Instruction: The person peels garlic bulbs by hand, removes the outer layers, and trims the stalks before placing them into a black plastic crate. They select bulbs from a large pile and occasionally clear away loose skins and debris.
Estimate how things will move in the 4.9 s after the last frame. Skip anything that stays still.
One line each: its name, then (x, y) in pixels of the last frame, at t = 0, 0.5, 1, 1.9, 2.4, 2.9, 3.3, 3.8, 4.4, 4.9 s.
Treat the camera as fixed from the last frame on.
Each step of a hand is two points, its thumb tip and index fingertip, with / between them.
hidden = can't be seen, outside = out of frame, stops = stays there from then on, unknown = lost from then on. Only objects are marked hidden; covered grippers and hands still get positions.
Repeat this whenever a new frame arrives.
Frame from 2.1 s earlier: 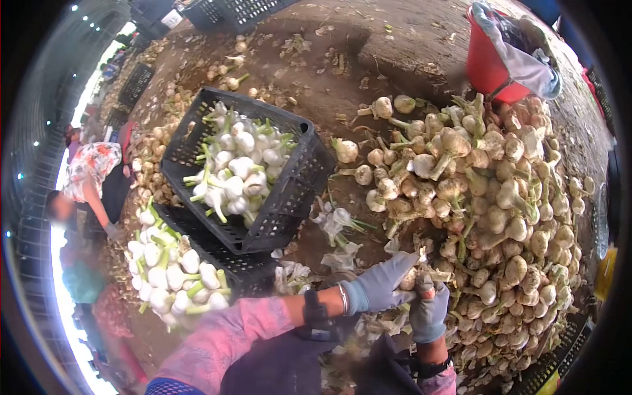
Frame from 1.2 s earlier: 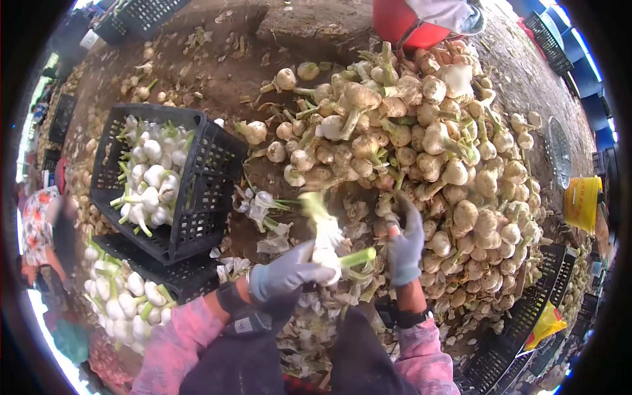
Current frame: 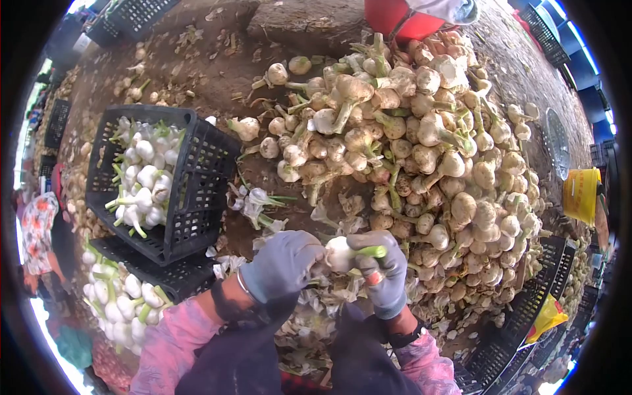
garlic bulb with thick green stalk: (339, 254) (328, 240) (322, 246) (316, 251) (311, 245) (309, 230) (318, 264) (310, 245) (300, 238) (302, 234)
left hand: (319, 267)/(322, 254) (335, 265)/(323, 222) (328, 264)/(327, 221) (321, 272)/(331, 235) (321, 262)/(325, 234) (320, 248)/(317, 211) (319, 290)/(332, 243) (324, 271)/(316, 216) (289, 232)/(299, 224) (284, 223)/(298, 213)
right hand: (360, 259)/(355, 245) (345, 250)/(345, 235) (333, 256)/(338, 233) (338, 267)/(338, 246) (345, 240)/(342, 231) (327, 263)/(334, 231) (360, 225)/(366, 212) (330, 249)/(329, 231) (318, 245)/(322, 231) (304, 255)/(314, 244)

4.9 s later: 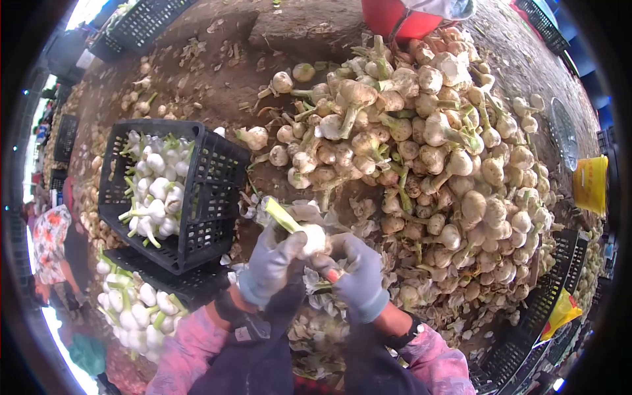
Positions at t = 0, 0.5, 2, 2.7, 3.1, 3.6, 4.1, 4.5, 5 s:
garlic bulb with thick green stalk: (312, 240) (169, 194) (122, 170) stops
garlic bulb with long stalk: hidden hidden (327, 234) (329, 241) (325, 261) (327, 244) (323, 243) (339, 248) (345, 251)
left hand: (293, 230)/(308, 220) (171, 201)/(173, 194) (339, 254)/(326, 214) (338, 258)/(334, 217) (314, 260)/(342, 248) (332, 258)/(325, 228) (329, 264)/(316, 228) (324, 271)/(340, 252) (299, 252)/(302, 242)
right hand: (314, 260)/(325, 249) (362, 267)/(366, 243) (357, 238)/(343, 228) (348, 247)/(341, 235) (344, 261)/(342, 241) (355, 246)/(349, 235) (345, 263)/(356, 233) (362, 285)/(347, 259) (370, 258)/(367, 243)

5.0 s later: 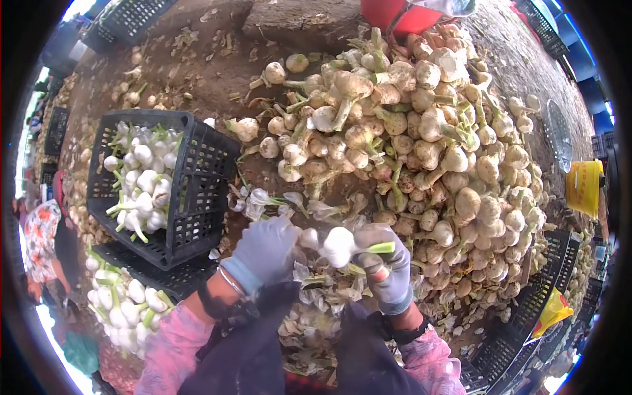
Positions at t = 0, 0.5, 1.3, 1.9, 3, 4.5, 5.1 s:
brown-skinned garlic bulb: hidden hidden (316, 183) (338, 188) stops
small garlic bulb with thin stalk: hidden hidden hidden (264, 170) (318, 230) (305, 236) (318, 232)
left hand: (290, 247)/(293, 237) (300, 242)/(298, 241) (289, 230)/(280, 196) (274, 190)/(253, 168) (333, 247)/(323, 206) (306, 244)/(308, 195) (329, 252)/(317, 214)
right hand: (364, 255)/(362, 239) (374, 237)/(354, 225) (336, 203)/(338, 186) (355, 173)/(381, 152) (335, 231)/(329, 219) (334, 249)/(336, 221) (339, 250)/(345, 226)

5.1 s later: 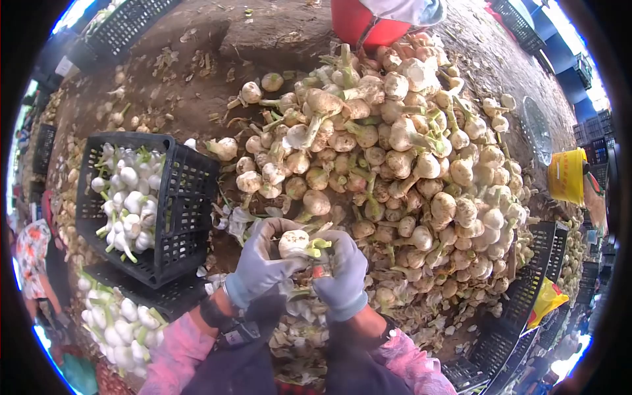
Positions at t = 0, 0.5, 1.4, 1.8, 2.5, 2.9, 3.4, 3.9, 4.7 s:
small garlic bulb with thin stalk: (294, 245) (298, 254) (297, 263) (293, 280) (326, 238) (300, 246) (304, 252) (241, 236) (146, 203)
left hand: (306, 263)/(293, 228) (298, 279)/(307, 236) (280, 267)/(282, 271) (249, 256)/(251, 269) (282, 265)/(270, 249) (292, 258)/(280, 252) (272, 247)/(266, 247) (226, 221)/(219, 202) (164, 213)/(145, 190)
right hand: (315, 261)/(318, 238) (334, 242)/(338, 217) (304, 281)/(301, 242) (309, 286)/(291, 248) (351, 236)/(331, 215) (315, 267)/(309, 229) (325, 247)/(300, 236) (298, 249)/(297, 233) (278, 156)/(273, 118)

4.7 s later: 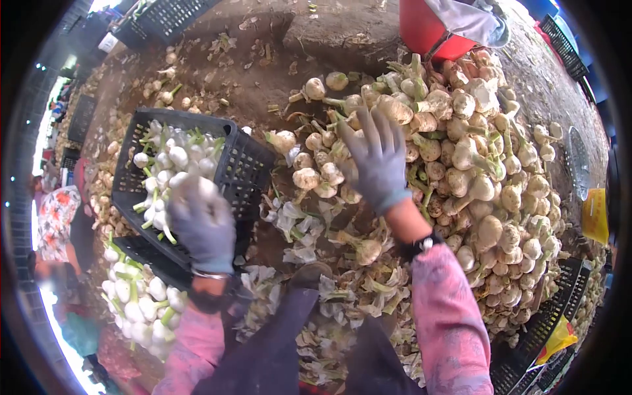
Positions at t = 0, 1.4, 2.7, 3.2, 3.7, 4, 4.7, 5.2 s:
garlic bulb with green stalk: hidden hidden (365, 244) (372, 234) (362, 239) (350, 256) (358, 264) (364, 264)
left hand: (220, 201)/(204, 175) (316, 208)/(320, 183) (362, 269)/(362, 224) (361, 267)/(366, 228) (359, 266)/(365, 238) (360, 268)/(365, 226) (353, 265)/(374, 226) (370, 275)/(372, 236)
right hand: (347, 158)/(349, 120) (354, 260)/(354, 249) (399, 247)/(386, 225) (405, 244)/(389, 224) (388, 255)/(381, 237) (370, 255)/(364, 247) (380, 263)/(383, 238) (390, 260)/(396, 235)

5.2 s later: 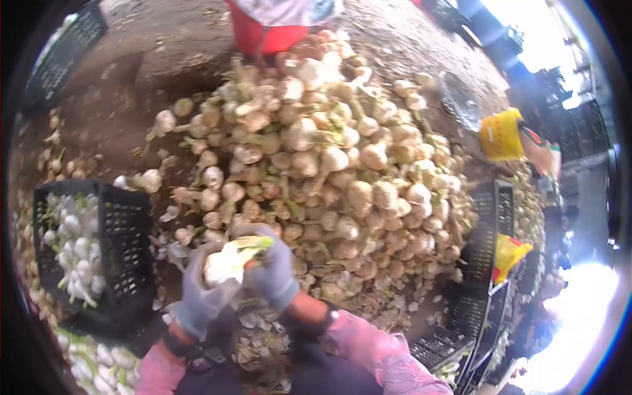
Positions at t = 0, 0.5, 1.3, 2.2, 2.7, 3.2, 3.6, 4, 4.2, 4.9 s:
garlic bulb with green stalk: (221, 269) (212, 260) (140, 258) hidden hidden hidden hidden hidden hidden hidden
dirty garlic bulb with stalk: hidden hidden hidden (204, 226) (218, 257) (217, 258) (222, 272) (216, 260) (217, 268) (214, 263)
left hand: (229, 277)/(219, 242) (231, 274)/(216, 237) (117, 246)/(122, 242) (215, 236)/(200, 218) (232, 271)/(212, 231) (226, 271)/(209, 234) (232, 290)/(223, 250) (227, 273)/(210, 238) (236, 287)/(223, 255) (228, 282)/(208, 239)
right hand: (247, 257)/(239, 234) (243, 250)/(240, 239) (248, 326)/(225, 308) (235, 244)/(236, 228) (227, 247)/(227, 252) (233, 260)/(227, 245) (247, 241)/(241, 226) (232, 257)/(228, 245) (232, 252)/(229, 240) (229, 259)/(230, 245)

